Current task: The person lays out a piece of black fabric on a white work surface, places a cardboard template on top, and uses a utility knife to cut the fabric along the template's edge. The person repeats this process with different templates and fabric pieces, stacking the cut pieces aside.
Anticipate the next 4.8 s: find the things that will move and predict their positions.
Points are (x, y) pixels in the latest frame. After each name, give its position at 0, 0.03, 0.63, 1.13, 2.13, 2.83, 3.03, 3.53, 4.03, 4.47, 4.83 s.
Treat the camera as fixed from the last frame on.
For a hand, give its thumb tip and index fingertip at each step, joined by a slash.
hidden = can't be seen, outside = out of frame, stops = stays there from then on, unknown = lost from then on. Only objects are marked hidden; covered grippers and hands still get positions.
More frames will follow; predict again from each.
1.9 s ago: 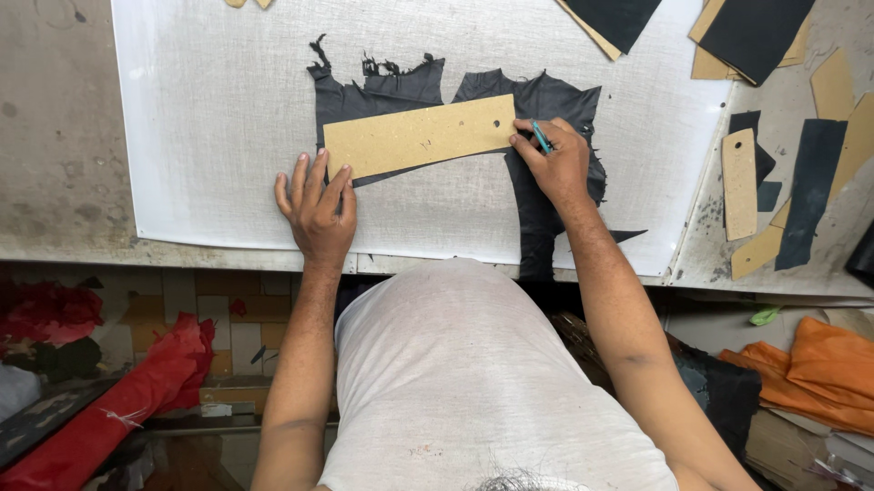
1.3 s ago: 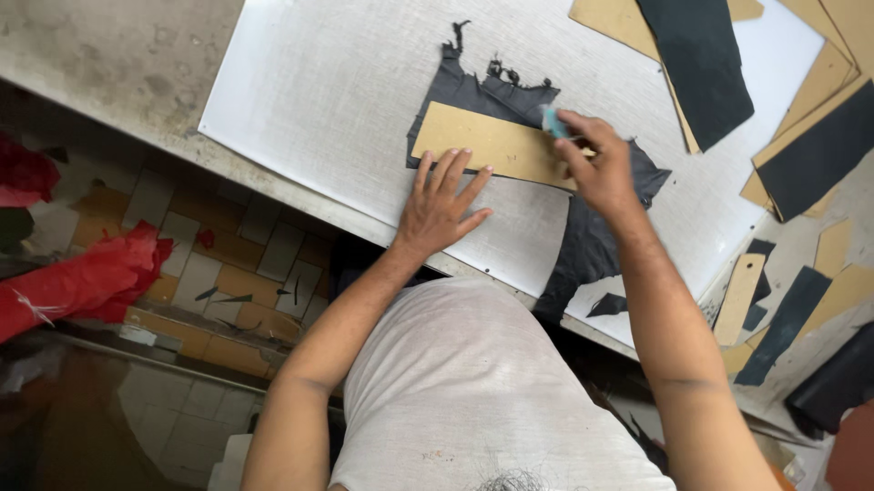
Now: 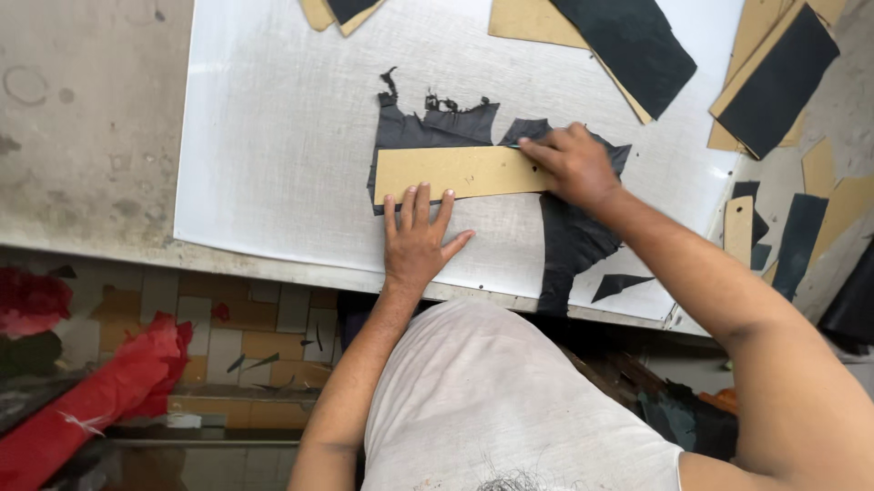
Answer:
teal utility knife: (535, 142) (565, 143) (597, 163) (553, 221) (605, 200) (803, 311) (823, 257) (542, 203) (536, 158) (553, 152) (556, 149)
long rectangular cardboard template: (462, 173) (469, 172) (527, 169) (572, 187) (563, 182) (316, 80) stops
black fabric strip: (799, 243) (799, 243) (799, 243) (799, 243) (799, 243) (800, 248) (790, 246) (457, 222) (464, 162) stops
black fabric strip: hidden hidden hidden hidden hidden (496, 171) (475, 151) (475, 151) (475, 151) (475, 151) (494, 173)
left hand: (473, 235)/(449, 195) (475, 235)/(451, 194) (549, 202)/(573, 171) (476, 173)/(483, 171) (453, 212)/(469, 161) (384, 175)/(368, 184) (338, 171)/(325, 180) (423, 257)/(414, 246) (425, 148)/(377, 115) (436, 168)/(422, 142) (423, 171)/(398, 145)
right hand: (545, 162)/(522, 142) (569, 157)/(549, 140) (593, 179)/(595, 162) (557, 235)/(557, 213) (610, 207)/(602, 196) (800, 296)/(808, 307) (799, 229)/(819, 239) (510, 221)/(502, 206) (523, 159)/(529, 144) (531, 154)/(546, 146) (544, 150)/(568, 130)

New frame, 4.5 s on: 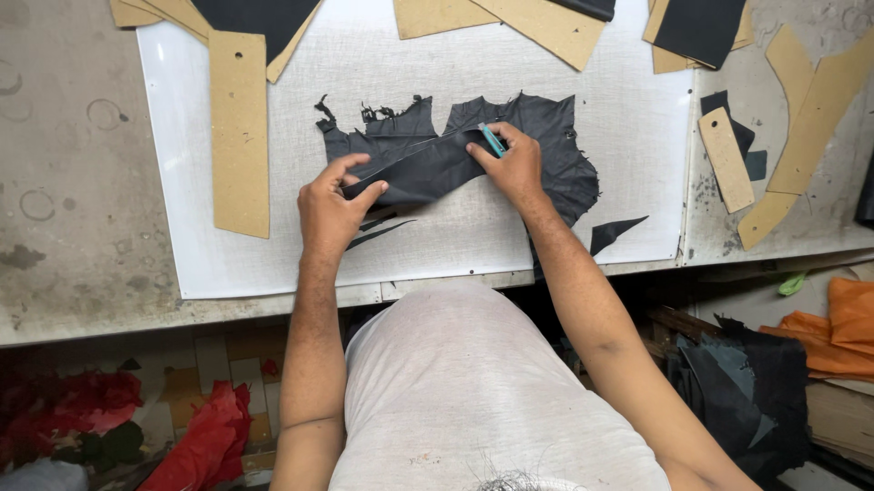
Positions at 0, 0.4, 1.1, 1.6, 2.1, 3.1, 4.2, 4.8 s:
teal utility knife: (492, 140) (491, 137) (189, 73) (408, 244) (662, 260) (571, 237) (706, 129) (655, 166)
long rectangular cardboard template: (239, 134) (239, 134) (239, 134) (287, 134) (237, 162) (152, 173) stops
large ragged black fabric piece: (560, 164) (560, 164) (560, 164) (560, 164) (652, 189) (550, 309) (419, 43) (472, 143)
black fabric strip: (417, 173) (426, 178) (111, 227) (83, 192) stops
black fabric strip: (396, 154) (424, 180) (123, 224) (80, 193) stops
crumpled black fabric scrap: hidden hidden hidden hidden hidden hidden (609, 173) (686, 172)
left hand: (379, 187)/(360, 168) (369, 194)/(341, 176) (84, 286)/(24, 290) (307, 203)/(249, 176) (240, 222)/(218, 200) (524, 280)/(532, 221) unknown
right hand: (471, 148)/(484, 136) (478, 142)/(498, 116) (176, 104)/(159, 83) (382, 266)/(374, 257) (639, 249)/(641, 242) (551, 259)/(534, 255) (650, 136)/(646, 117) (630, 169)/(641, 162)

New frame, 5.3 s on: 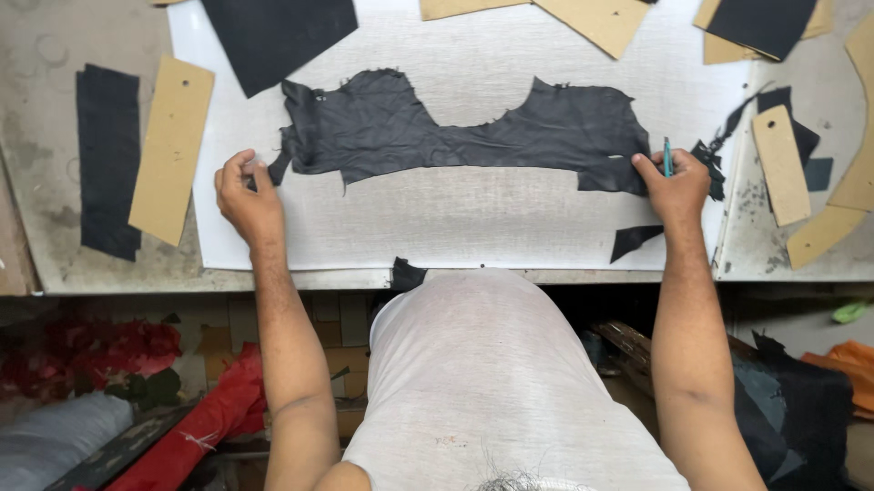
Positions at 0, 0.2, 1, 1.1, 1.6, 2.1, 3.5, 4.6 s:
teal utility knife: (668, 158) (657, 156) (683, 172) (689, 178) (703, 168) (609, 178) (668, 178) (677, 170)
large ragged black fabric piece: (464, 143) (455, 147) (477, 160) (484, 161) (494, 172) (496, 172) (561, 152) (561, 152)
wide black fabric panel: (280, 34) (280, 34) (280, 34) (280, 34) (280, 34) (280, 34) outside outside
left hand: (264, 162)/(252, 152) (300, 170)/(284, 183) (314, 190)/(302, 182) (322, 188)/(310, 175) (491, 231)/(464, 158) (399, 185)/(355, 133) outside unknown
right hand: (635, 158)/(651, 167) (637, 155)/(654, 175) (656, 168)/(668, 184) (659, 169)/(671, 185) (678, 161)/(680, 157) (586, 168)/(585, 162) (655, 159)/(652, 155) (671, 150)/(668, 146)

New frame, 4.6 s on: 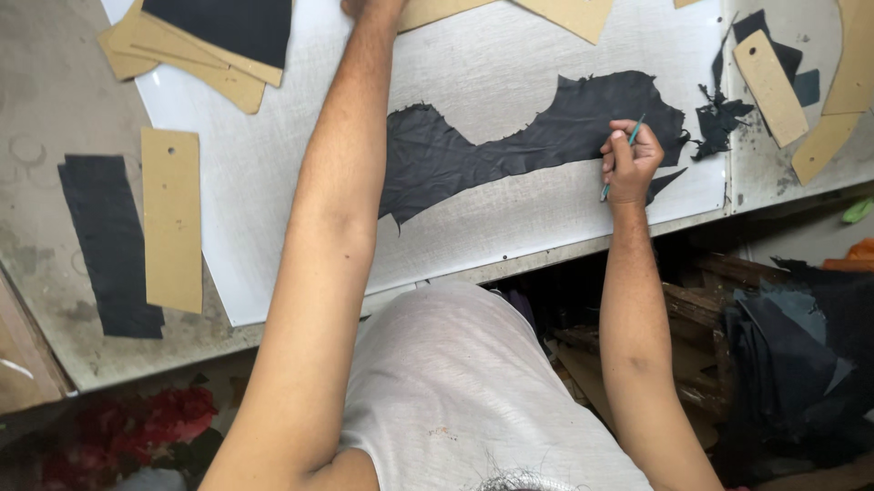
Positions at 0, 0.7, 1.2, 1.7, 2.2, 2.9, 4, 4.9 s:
teal utility knife: (627, 147) (585, 128) (645, 70) outside outside outside outside (740, 13)
large ragged black fabric piece: (498, 157) (498, 157) (498, 157) (498, 157) (498, 157) (498, 157) (498, 157) (426, 150)
wide tapered cardboard template with hole: hidden (176, 2) outside outside outside outside outside outside
right hand: (617, 129)/(613, 125) (568, 124)/(568, 118) (623, 80)/(617, 66) outside outside outside outside outside

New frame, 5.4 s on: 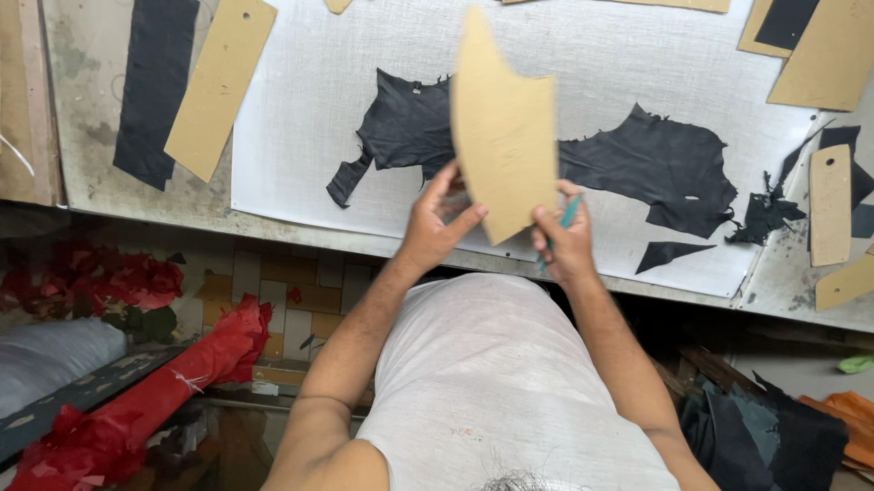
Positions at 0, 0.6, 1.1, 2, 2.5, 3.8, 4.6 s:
teal utility knife: (565, 218) (593, 176) (586, 180) (604, 140) (618, 113) stops
large ragged black fabric piece: (567, 161) (567, 161) (567, 161) (567, 161) (549, 158) (572, 165) (580, 162)
curved pointed cardboard template: (503, 136) (476, 132) (469, 134) (470, 152) (470, 161) (470, 158) (473, 148)
left hand: (477, 213)/(458, 165) (414, 164)/(417, 143) (401, 164)/(409, 142) (441, 172)/(439, 150) (476, 175)/(448, 136) (479, 180)/(447, 127) (444, 115)/(432, 101)
right hand: (536, 205)/(548, 184) (558, 179)/(570, 156) (551, 168)/(564, 151) (579, 137)/(592, 126) (420, 115)/(430, 100) (387, 74)/(409, 70) (445, 195)/(448, 153)

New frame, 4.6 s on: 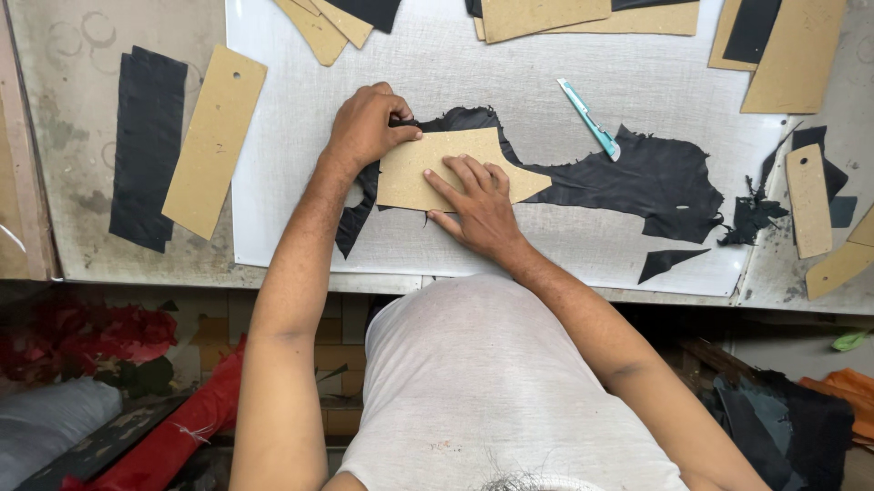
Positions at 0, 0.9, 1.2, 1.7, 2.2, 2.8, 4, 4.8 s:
teal utility knife: (590, 120) (590, 120) (590, 120) (590, 120) (590, 120) (590, 120) (590, 120) (427, 122)
large ragged black fabric piece: (563, 184) (560, 181) (560, 181) (560, 181) (560, 181) (560, 181) (558, 181) (523, 188)
curved pointed cardboard template: (453, 169) (455, 164) (450, 163) (450, 163) (449, 160) (449, 160) (434, 161) (431, 160)
left hand: (421, 140)/(407, 127) (411, 169)/(408, 142) (411, 171)/(398, 138) (417, 178)/(400, 140) (389, 197)/(389, 182) (388, 195)/(390, 182) (462, 203)/(429, 157) (461, 197)/(428, 160)
right hand: (431, 219)/(429, 178) (426, 207)/(422, 166) (451, 195)/(445, 166) (539, 192)/(546, 178) (538, 188)/(544, 173) (538, 185)/(545, 170) (441, 118)/(451, 109) (430, 132)/(412, 119)

